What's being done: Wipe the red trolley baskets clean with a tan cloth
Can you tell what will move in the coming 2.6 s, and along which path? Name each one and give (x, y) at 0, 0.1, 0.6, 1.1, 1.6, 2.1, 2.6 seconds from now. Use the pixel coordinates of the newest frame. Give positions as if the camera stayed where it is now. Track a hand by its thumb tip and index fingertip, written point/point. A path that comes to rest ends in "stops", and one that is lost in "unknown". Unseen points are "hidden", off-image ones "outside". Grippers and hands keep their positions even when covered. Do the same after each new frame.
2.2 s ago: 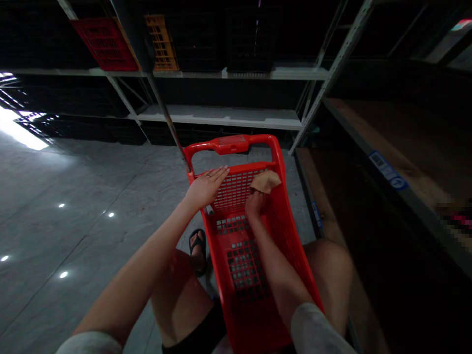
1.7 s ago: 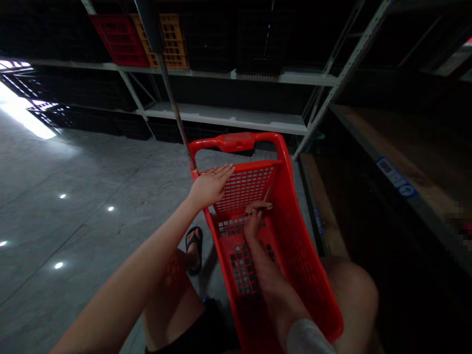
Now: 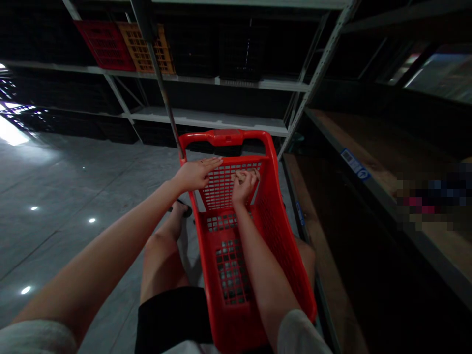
red plastic shopping trolley: (236, 226) (235, 223) (236, 214) (238, 215) (235, 215) stops
tan cloth: (244, 176) (249, 163) (251, 185) (252, 185) (253, 184) (252, 170) (233, 206)
left hand: (205, 178)/(222, 162) (208, 173)/(224, 159) (225, 166)/(235, 153) (229, 167)/(240, 154) (223, 167)/(234, 158) (211, 167)/(225, 158) (213, 166)/(227, 157)
right hand: (239, 179)/(241, 173) (241, 169)/(242, 162) (245, 187)/(245, 181) unknown

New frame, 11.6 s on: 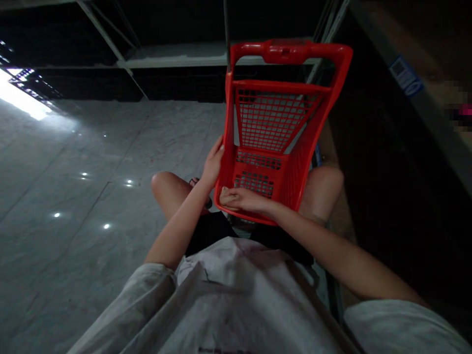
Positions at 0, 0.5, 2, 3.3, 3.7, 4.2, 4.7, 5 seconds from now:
red plastic shopping trolley: (267, 146) (265, 146) (254, 125) (252, 132) (250, 131) (245, 130) (242, 129) (243, 126)
tan cloth: (226, 197) (199, 180) (227, 135) (211, 110) (225, 135) (192, 116) (181, 110) (213, 148)
left hand: (224, 146)/(223, 136) (198, 179)/(196, 171) (229, 140)/(227, 129) (207, 115)/(197, 102) (225, 140)/(222, 124) (194, 123)/(183, 109) (191, 116)/(166, 98) (211, 154)/(204, 136)
right hand: (223, 204)/(225, 202) (221, 174)/(220, 163) (238, 155)/(237, 144) (249, 149)/(243, 147) (247, 145)/(243, 144) (243, 142)/(241, 137) (243, 141)/(241, 135) (247, 136)/(244, 132)

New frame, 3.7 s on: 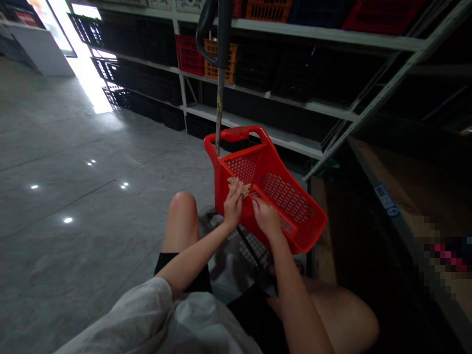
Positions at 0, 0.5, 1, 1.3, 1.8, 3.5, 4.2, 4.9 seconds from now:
red plastic shopping trolley: (260, 192) (256, 189) (254, 187) stops
tan cloth: (240, 187) (221, 164) (216, 158) (225, 192) (225, 185) (253, 203) (260, 206) (281, 220)
left hand: (238, 190)/(241, 178) (220, 169)/(217, 157) (220, 165)/(211, 148) (221, 196)/(222, 180) (227, 186)/(231, 173) (253, 217)/(264, 217) (259, 217)/(271, 221) (276, 223)/(285, 218)
right hand: (254, 202)/(250, 199) (252, 197)/(251, 192) (252, 197)/(252, 191) (256, 194)/(255, 190) (265, 198)/(261, 195) (275, 196)/(262, 199) (285, 205)/(268, 204) (281, 221)/(280, 207)

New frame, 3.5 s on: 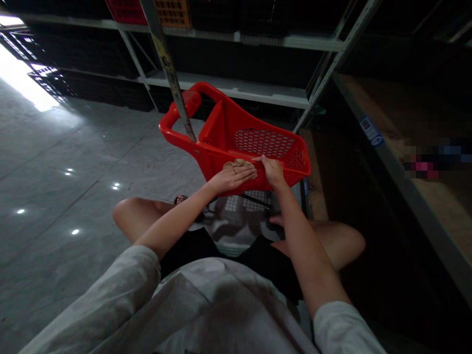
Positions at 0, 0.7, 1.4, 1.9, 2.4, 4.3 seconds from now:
red plastic shopping trolley: (237, 146) (235, 145) (236, 144) (232, 143) (230, 140) (232, 137)
tan cloth: (241, 165) (250, 167) (271, 173) (297, 181) (307, 178) (279, 165)
left hand: (244, 179)/(255, 176) (250, 178)/(262, 178) (266, 178)/(274, 171) (258, 160)/(255, 160) (259, 159)/(253, 162) (227, 144)/(217, 147)
right hand: (261, 152)/(250, 160) (273, 158)/(257, 163) (270, 174)/(268, 162) (292, 182)/(299, 178) (299, 177)/(305, 174) (274, 165)/(279, 163)

